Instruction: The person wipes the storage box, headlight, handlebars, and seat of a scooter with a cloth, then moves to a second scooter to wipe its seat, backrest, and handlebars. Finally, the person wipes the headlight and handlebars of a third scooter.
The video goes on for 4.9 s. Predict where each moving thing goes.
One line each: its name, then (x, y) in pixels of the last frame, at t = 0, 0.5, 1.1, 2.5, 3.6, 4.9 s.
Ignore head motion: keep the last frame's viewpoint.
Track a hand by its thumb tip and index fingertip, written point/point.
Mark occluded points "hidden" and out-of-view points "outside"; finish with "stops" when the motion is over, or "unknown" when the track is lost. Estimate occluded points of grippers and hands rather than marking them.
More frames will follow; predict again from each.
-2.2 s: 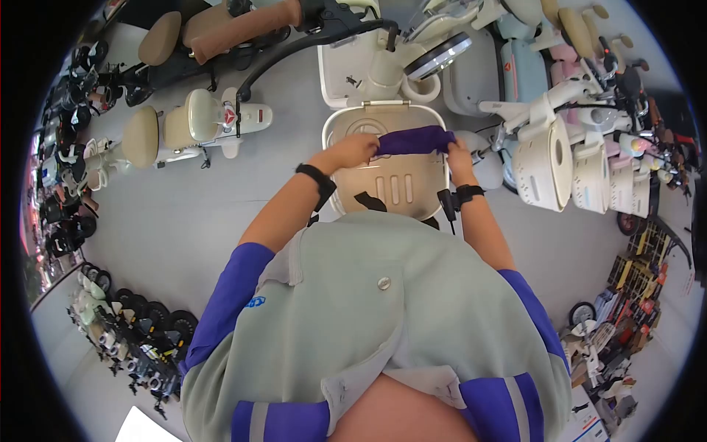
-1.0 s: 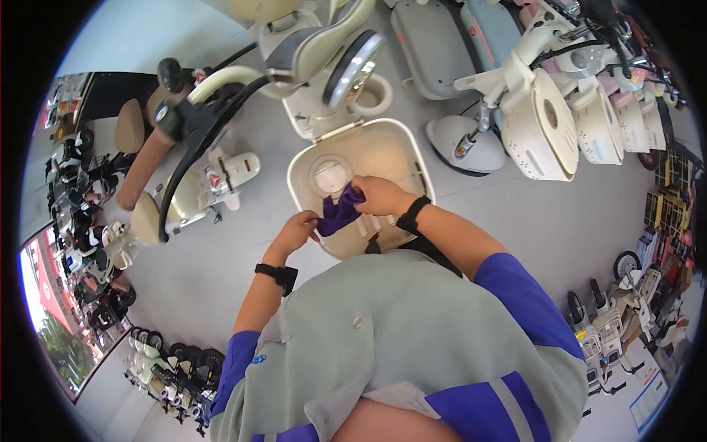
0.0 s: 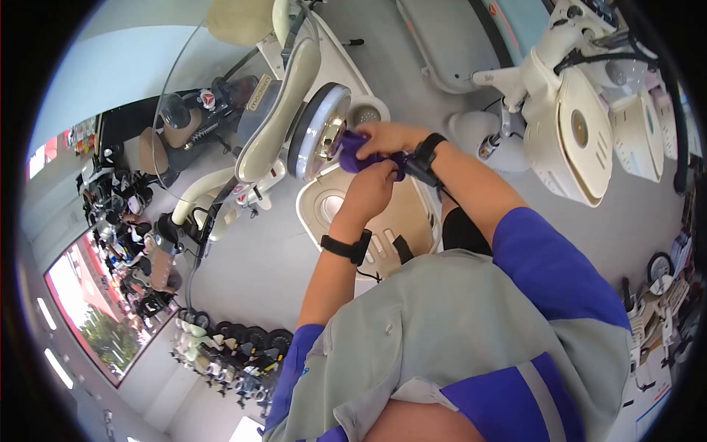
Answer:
purple cloth: (359, 156) (387, 151) (361, 211) (215, 350) (144, 306) (165, 170)
left hand: (394, 174)/(396, 167) (382, 202)/(383, 196) (360, 243)/(361, 240) (186, 325)/(187, 317) (128, 253)/(128, 244) (185, 121)/(191, 112)
right hand: (363, 155)/(358, 146) (386, 132)/(386, 119) (368, 204)/(376, 191) (227, 367)/(210, 368) (152, 340)/(135, 336) (132, 217)/(125, 182)

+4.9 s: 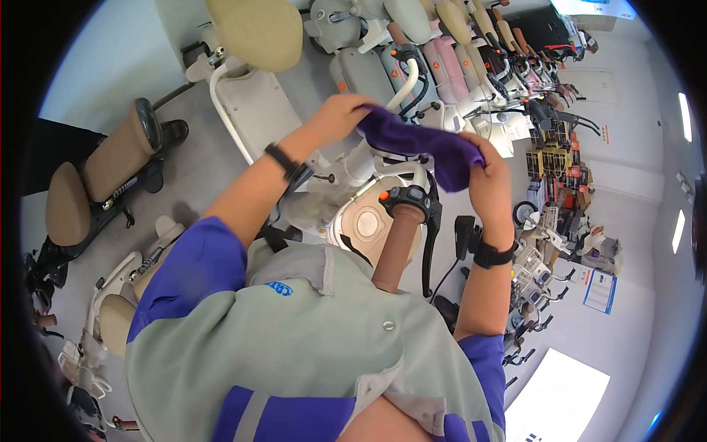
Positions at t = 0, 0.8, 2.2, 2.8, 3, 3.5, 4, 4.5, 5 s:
purple cloth: (425, 144) (408, 265) (137, 352) (141, 366) (123, 354) (113, 336) (136, 356) (109, 327) (152, 290)
left hand: (367, 113)/(377, 109) (337, 239)/(349, 226) (117, 364)/(117, 357) (143, 379)/(144, 375) (122, 367)/(122, 362) (116, 354)/(116, 349) (130, 360)/(132, 359) (107, 334)/(109, 328) (135, 291)/(136, 287)
right hand: (476, 161)/(464, 135) (450, 295)/(444, 291) (139, 341)/(136, 326) (138, 352)/(132, 353) (116, 334)/(110, 336) (110, 330)/(102, 317) (128, 337)/(124, 336) (127, 332)/(120, 326) (163, 311)/(163, 303)

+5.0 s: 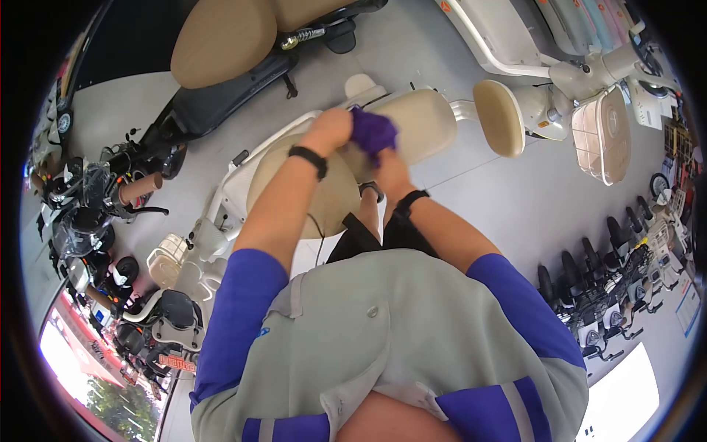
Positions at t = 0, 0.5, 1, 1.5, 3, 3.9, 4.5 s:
purple cloth: (373, 133) (419, 94) (455, 109) (448, 100) (473, 130) (283, 219) (392, 163)
left hand: (345, 130)/(346, 127) (414, 117)/(415, 113) (451, 100)/(452, 96) (412, 68)/(410, 70) (446, 93)/(446, 92) (268, 232)/(259, 224) (388, 191)/(376, 182)
right hand: (381, 165)/(381, 155) (443, 105)/(438, 91) (463, 119)/(463, 121) (471, 128)/(469, 130) (496, 162)/(494, 157) (328, 216)/(319, 212) (397, 128)/(385, 131)

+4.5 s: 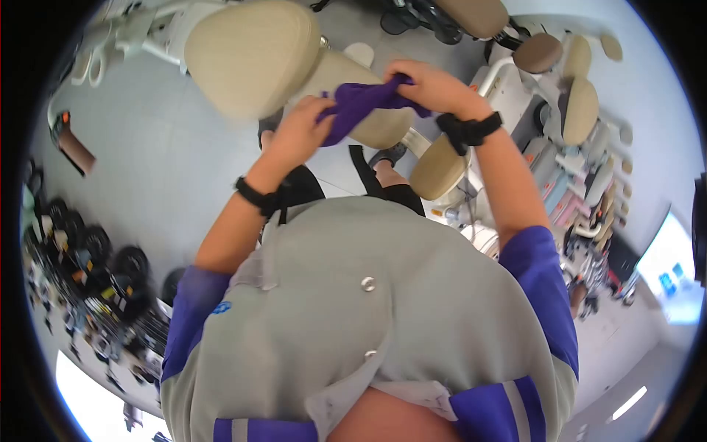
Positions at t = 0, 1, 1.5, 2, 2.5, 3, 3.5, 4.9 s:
purple cloth: (362, 103) (417, 140) (417, 138) (418, 141) (413, 138) (422, 146) (419, 139) (453, 190)
left hand: (332, 118)/(332, 102) (399, 152)/(395, 153) (403, 154)/(398, 158) (412, 146)/(419, 151) (407, 140)/(410, 143) (420, 156)/(425, 165) (415, 143)/(421, 155) (427, 205)/(429, 194)
right hand: (400, 89)/(389, 81) (416, 129)/(414, 127) (423, 130)/(427, 128) (414, 136)/(416, 138) (412, 129)/(418, 124) (421, 139)/(425, 145) (414, 135)/(423, 136) (464, 198)/(465, 186)

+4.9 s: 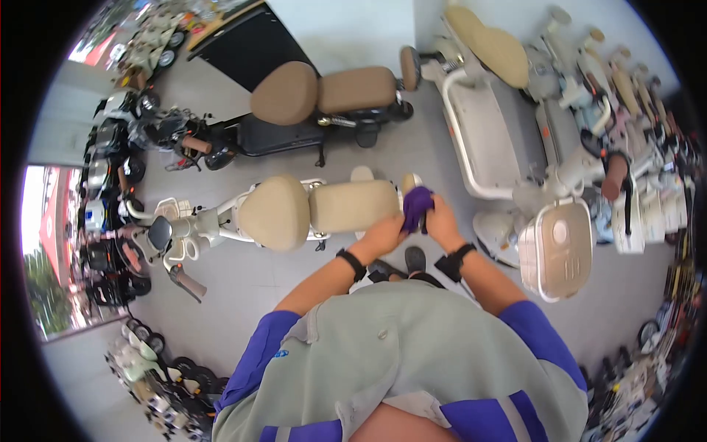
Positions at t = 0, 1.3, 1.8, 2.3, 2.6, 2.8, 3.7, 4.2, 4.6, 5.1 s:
purple cloth: (416, 208) (267, 220) (276, 213) (365, 45) (406, 87) (403, 61) (274, 97) (250, 136) (263, 222) (176, 258)
left hand: (404, 231)/(402, 223) (255, 231)/(257, 224) (273, 225)/(274, 223) (337, 57)/(343, 48) (392, 103)/(397, 99) (390, 76)/(392, 74) (272, 115)/(270, 112) (243, 149)/(241, 145) (271, 240)/(269, 232) (171, 278)/(167, 272)
right hand: (431, 207)/(428, 198) (280, 229)/(276, 224) (285, 213)/(279, 208) (391, 49)/(390, 37) (415, 80)/(420, 74) (415, 56)/(417, 51) (287, 87)/(287, 81) (269, 133)/(270, 130) (279, 225)/(272, 219) (188, 250)/(187, 242)

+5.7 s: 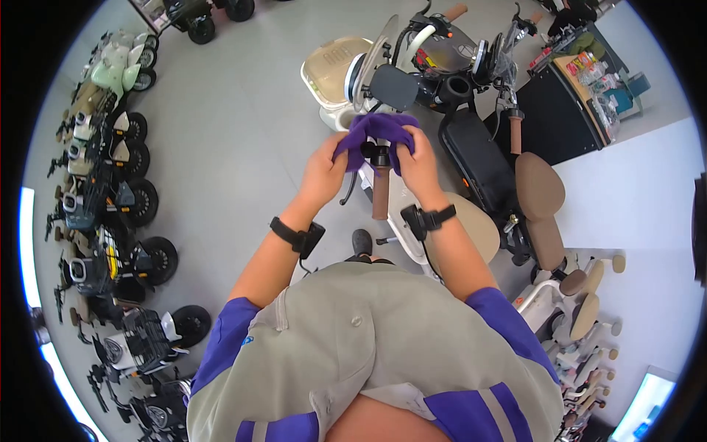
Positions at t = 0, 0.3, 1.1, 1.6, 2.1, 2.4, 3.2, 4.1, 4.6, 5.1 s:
purple cloth: (376, 130) (395, 139) (400, 90) (389, 108) (377, 66) (347, 108) (358, 37) (323, 66) (369, 133) (402, 191)
left hand: (347, 158)/(352, 144) (384, 157)/(394, 148) (382, 116)/(384, 107) (371, 125)/(377, 116) (358, 92)/(358, 90) (315, 133)/(323, 127) (342, 34)/(348, 40) (315, 58)/(317, 65) (331, 114)/(337, 122) (363, 163)/(367, 168)
right hand: (400, 150)/(401, 135) (417, 143)/(413, 132) (415, 87)/(416, 77) (398, 102)/(398, 96) (388, 42)/(388, 37) (377, 89)/(368, 76) (382, 17)/(384, 2) (328, 76)/(343, 64) (396, 160)/(407, 148) (440, 233)/(448, 209)

